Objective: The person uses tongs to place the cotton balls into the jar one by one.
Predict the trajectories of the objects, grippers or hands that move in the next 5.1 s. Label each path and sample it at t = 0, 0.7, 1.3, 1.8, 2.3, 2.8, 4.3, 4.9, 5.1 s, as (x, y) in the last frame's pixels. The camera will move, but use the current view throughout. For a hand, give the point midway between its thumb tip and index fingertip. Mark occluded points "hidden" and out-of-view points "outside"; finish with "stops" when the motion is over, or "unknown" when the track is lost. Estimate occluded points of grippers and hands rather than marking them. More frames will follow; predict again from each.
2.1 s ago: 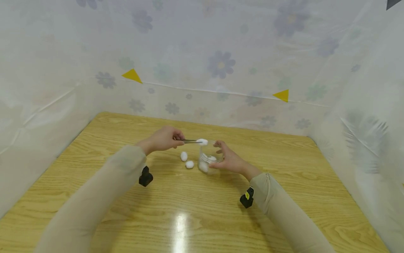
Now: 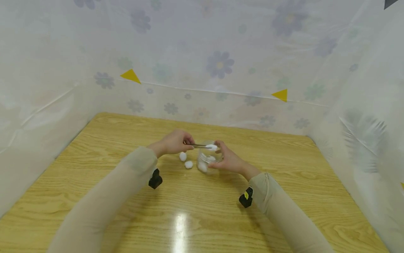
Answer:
metal tweezers: (198, 145) (197, 145) (185, 144) (176, 147) (172, 150) (172, 155) (168, 147) (173, 141) (174, 141)
white cotton ball: (182, 157) (182, 157) (182, 157) (182, 157) (182, 157) (183, 158) (182, 148) (187, 143) (189, 142)
left hand: (196, 148) (194, 146) (183, 146) (174, 149) (170, 152) (170, 157) (167, 149) (172, 144) (173, 143)

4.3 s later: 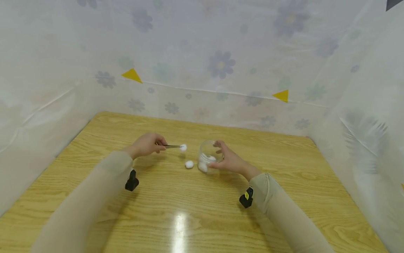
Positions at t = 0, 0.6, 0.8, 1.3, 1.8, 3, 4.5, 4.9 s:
metal tweezers: (169, 146) (174, 141) (175, 140) (179, 137) (185, 137) (199, 142) (178, 150) (175, 156)
white cotton ball: (183, 148) (188, 142) (190, 142) (193, 138) (200, 139) (213, 144) hidden hidden
left hand: (168, 149) (173, 144) (173, 143) (177, 140) (184, 140) (197, 144) (177, 151) (174, 158)

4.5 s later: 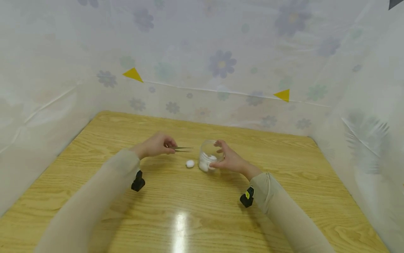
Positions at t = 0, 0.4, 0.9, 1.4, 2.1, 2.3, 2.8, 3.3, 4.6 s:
metal tweezers: (179, 149) (176, 156) (178, 160) (178, 158) (175, 150) (174, 149) (178, 142) (185, 139) (197, 141)
white cotton ball: (190, 164) (190, 164) (190, 164) (190, 162) (189, 153) (188, 152) (192, 144) (201, 142) (212, 144)
left hand: (178, 151) (175, 158) (175, 161) (176, 160) (173, 153) (172, 151) (176, 144) (184, 142) (195, 143)

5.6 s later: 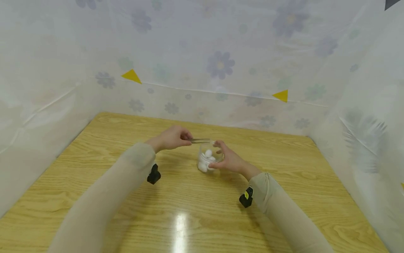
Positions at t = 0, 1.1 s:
metal tweezers: (197, 141) (182, 150)
left hand: (194, 142) (184, 152)

